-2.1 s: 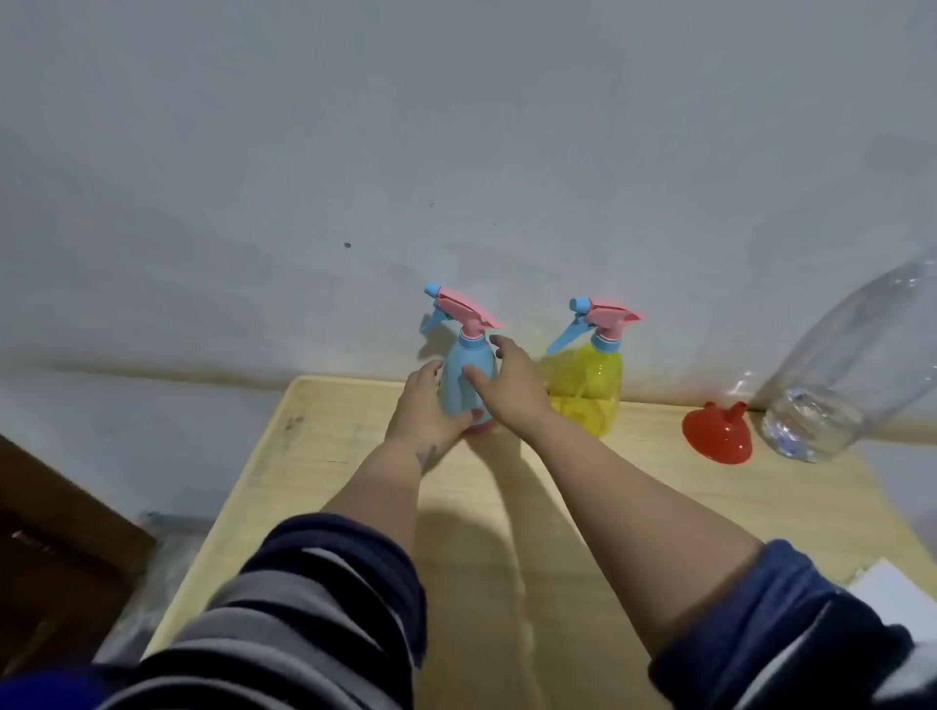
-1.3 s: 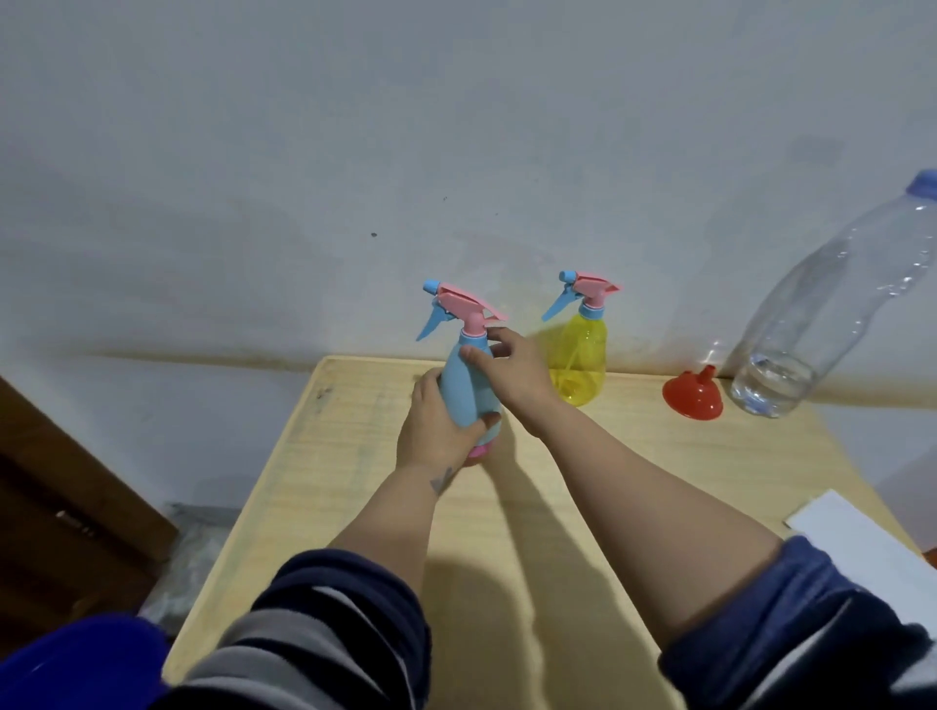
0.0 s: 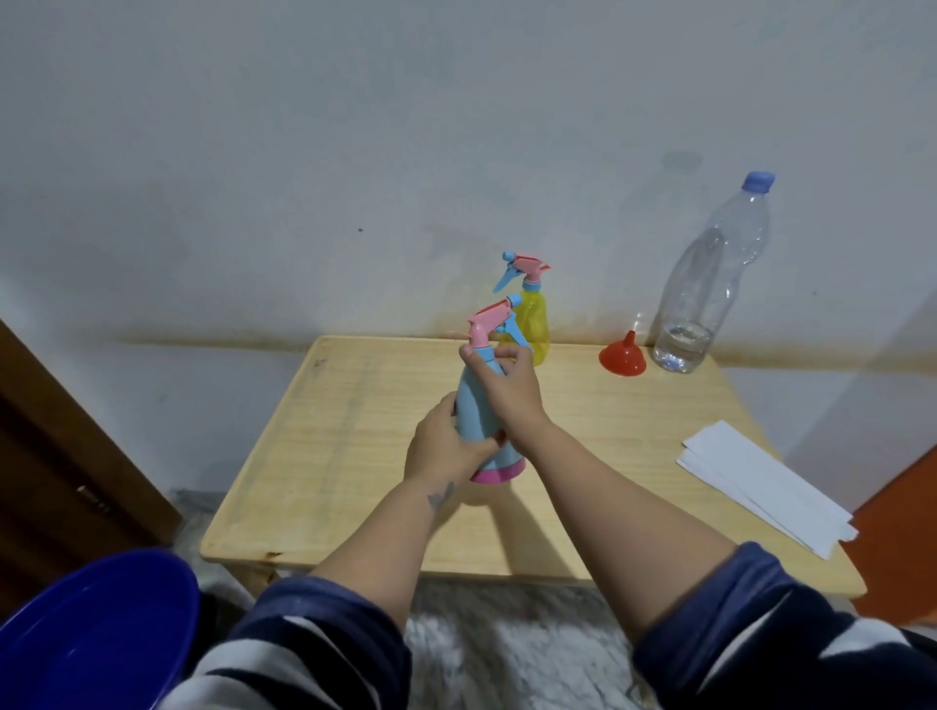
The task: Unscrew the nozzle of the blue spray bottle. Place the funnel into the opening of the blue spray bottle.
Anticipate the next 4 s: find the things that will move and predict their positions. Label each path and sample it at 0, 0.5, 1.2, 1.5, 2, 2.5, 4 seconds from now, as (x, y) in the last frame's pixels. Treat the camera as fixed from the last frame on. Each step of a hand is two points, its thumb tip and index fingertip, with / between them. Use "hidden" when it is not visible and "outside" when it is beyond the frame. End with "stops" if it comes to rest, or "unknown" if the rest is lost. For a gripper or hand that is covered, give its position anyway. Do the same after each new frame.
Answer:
blue spray bottle body: (486, 420) (482, 425) (466, 436) (459, 447) (450, 447) (446, 451) (557, 371)
pink and blue spray nozzle with tube: (492, 319) (488, 329) (480, 297) (520, 213) (483, 375) (459, 406) (470, 407)
left hand: (509, 435)/(477, 401) (515, 439)/(476, 404) (488, 453)/(448, 406) (478, 465)/(440, 418) (470, 467)/(434, 422) (466, 473)/(436, 428) (581, 387)/(538, 348)
right hand: (464, 347)/(489, 352) (462, 346)/(492, 349) (476, 317)/(478, 310) (510, 242)/(511, 245) (490, 388)/(503, 381) (467, 418)/(476, 408) (614, 375)/(640, 356)

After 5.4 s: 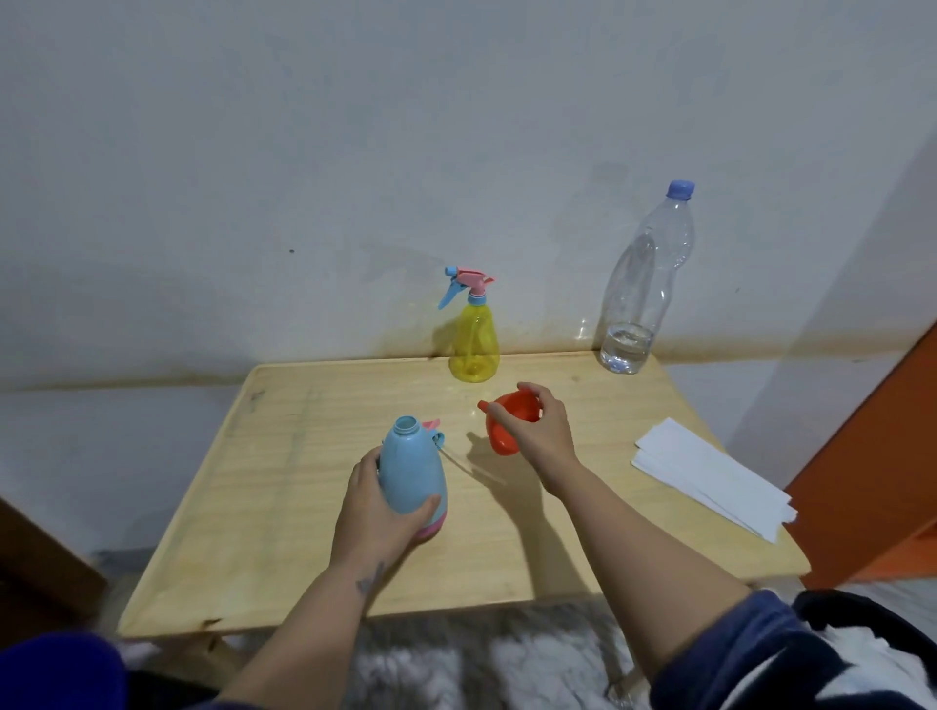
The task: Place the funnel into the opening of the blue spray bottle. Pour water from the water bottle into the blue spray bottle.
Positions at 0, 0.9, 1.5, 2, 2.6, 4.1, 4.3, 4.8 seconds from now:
red funnel: (509, 419) (440, 365) (402, 404) stops
clear plastic water bottle: (644, 285) (644, 285) (644, 285) (644, 285) (644, 285) (642, 273) (630, 274) (613, 361)
blue bottle cap: (681, 190) (681, 190) (681, 190) (681, 190) (681, 190) (671, 190) (662, 180) (652, 244)
left hand: (439, 498)/(391, 448) (437, 505)/(394, 448) (436, 504)/(393, 452) (433, 502)/(390, 454) (333, 448)/(346, 412) (656, 320)/(609, 292) (651, 320)/(597, 292) (635, 417)/(570, 374)
right hand: (485, 405)/(517, 384) (412, 381)/(431, 331) (374, 435)/(393, 374) (360, 436)/(396, 376) (485, 403)/(490, 378) (645, 265)/(669, 239) (636, 261)/(659, 234) (614, 346)/(647, 306)

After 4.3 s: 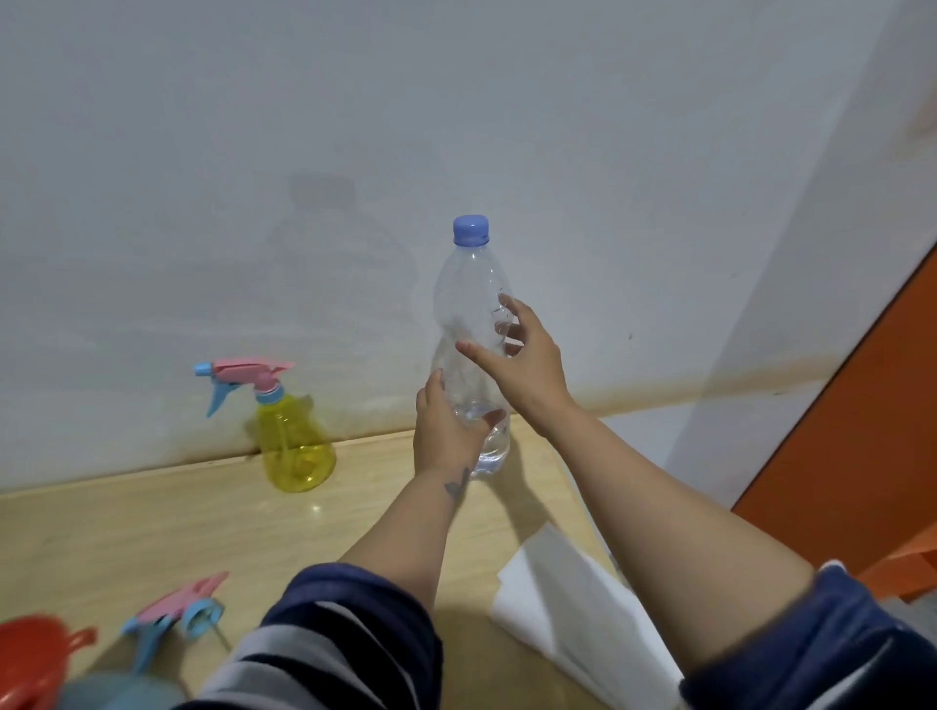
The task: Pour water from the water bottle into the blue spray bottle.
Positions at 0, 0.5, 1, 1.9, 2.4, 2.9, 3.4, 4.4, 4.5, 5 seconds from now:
blue spray bottle body: (117, 694) (117, 694) (117, 694) (117, 694) (117, 694) (117, 694) (117, 694) (117, 694) (117, 694) (134, 706)
clear plastic water bottle: (471, 347) (377, 565) (348, 681) (379, 660) (376, 654) (372, 653) (373, 644) (347, 707) (348, 696) outside
blue bottle cap: (471, 230) (341, 413) (299, 551) outside outside (369, 539) outside outside stops
left hand: (503, 407)/(439, 367) (436, 611)/(356, 531) outside/(336, 604) outside/(363, 581) outside/(369, 581) outside/(362, 579) (428, 709)/(361, 579) outside/(242, 677) outside outside
right hand: (457, 342)/(497, 295) (344, 552)/(427, 450) (272, 705)/(416, 526) (302, 554)/(282, 470) (322, 534)/(309, 473) (420, 471)/(434, 433) outside/(504, 660) (300, 709)/(417, 538) (294, 683)/(411, 530) outside/(224, 567)

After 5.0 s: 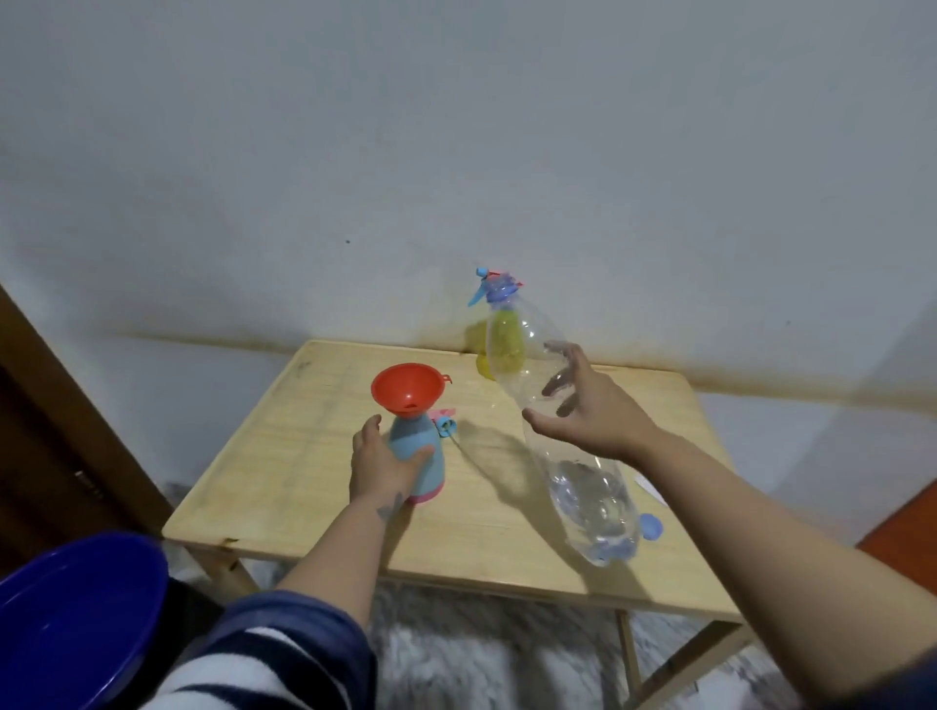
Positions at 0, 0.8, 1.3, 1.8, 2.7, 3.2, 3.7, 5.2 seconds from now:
clear plastic water bottle: (556, 425) (574, 460) (580, 459) (587, 456) (587, 452) (591, 453) (561, 425) (618, 366)
left hand: (430, 444)/(375, 417) (427, 447)/(410, 422) stops
right hand: (522, 416)/(544, 346) (515, 450)/(514, 389) (512, 452)/(511, 391) (526, 451)/(524, 394) (531, 448)/(526, 388) (530, 448)/(528, 389) (506, 408)/(520, 344) (597, 438)/(666, 379)

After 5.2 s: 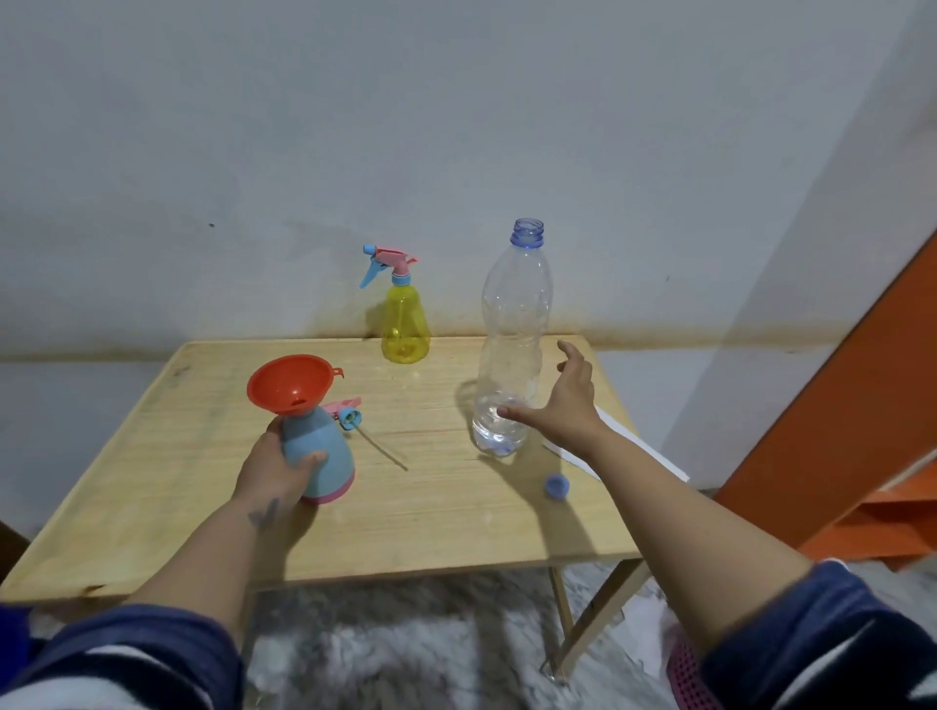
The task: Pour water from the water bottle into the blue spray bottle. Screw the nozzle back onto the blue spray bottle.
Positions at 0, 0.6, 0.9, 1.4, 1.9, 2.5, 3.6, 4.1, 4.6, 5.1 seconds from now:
blue spray bottle body: (318, 454) (313, 461) (317, 464) (313, 456) (310, 456) (290, 451) (289, 451) (287, 452) (290, 450) (274, 426)
pink and blue spray nozzle with tube: (344, 411) (344, 411) (344, 411) (344, 411) (344, 411) (323, 404) (240, 234) (251, 382) (255, 385) (242, 314)
red funnel: (291, 385) (291, 385) (273, 389) (315, 366) (346, 452) (263, 443) stops
left hand: (325, 451)/(297, 424) (317, 458)/(306, 418) (318, 456)/(305, 420) (317, 461)/(309, 411) (319, 459)/(300, 409) (304, 453)/(286, 407) (302, 453)/(289, 408) (301, 450)/(292, 409) (312, 468)/(295, 421) (287, 424)/(288, 388)
right hand: (495, 409)/(557, 343) (286, 441)/(358, 362) (249, 415)/(337, 350) (340, 380)/(412, 331) (388, 471)/(444, 420) (333, 409)/(362, 412) (266, 265)/(270, 279) (270, 404)/(272, 392) (274, 410)/(277, 393) (260, 352)/(269, 344)

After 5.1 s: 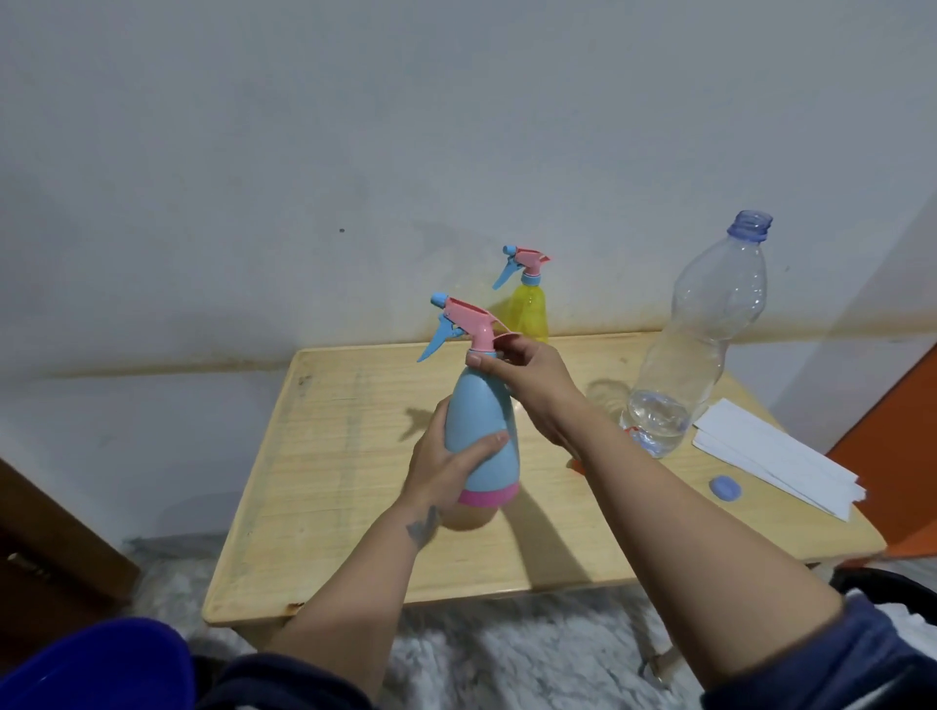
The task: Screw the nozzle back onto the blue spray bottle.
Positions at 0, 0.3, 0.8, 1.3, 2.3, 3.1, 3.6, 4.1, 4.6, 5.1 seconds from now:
blue spray bottle body: (482, 435) (488, 431) (479, 432) (485, 427) (583, 522) (618, 561) (609, 605) (564, 549) (507, 469) (454, 374)
pink and blue spray nozzle with tube: (467, 321) (475, 312) (490, 322) (505, 330) (549, 415) (570, 451) (540, 482) (507, 439) (481, 360) (444, 280)
left hand: (505, 433)/(481, 395) (508, 429)/(496, 399) (507, 430)/(478, 389) (519, 432)/(466, 396) (485, 497)/(466, 480) (453, 480)/(433, 458) (443, 484)/(425, 464) (432, 484)/(412, 465) (493, 468)/(470, 445) (475, 383)/(444, 359)
right hand: (466, 359)/(470, 350) (478, 347)/(464, 346) (482, 346)/(471, 355) (482, 357)/(482, 373) (533, 423)/(535, 443) (541, 438)/(553, 487) (510, 469)/(527, 511) (475, 434)/(491, 472) (458, 353)/(459, 365) (433, 345)/(464, 334)

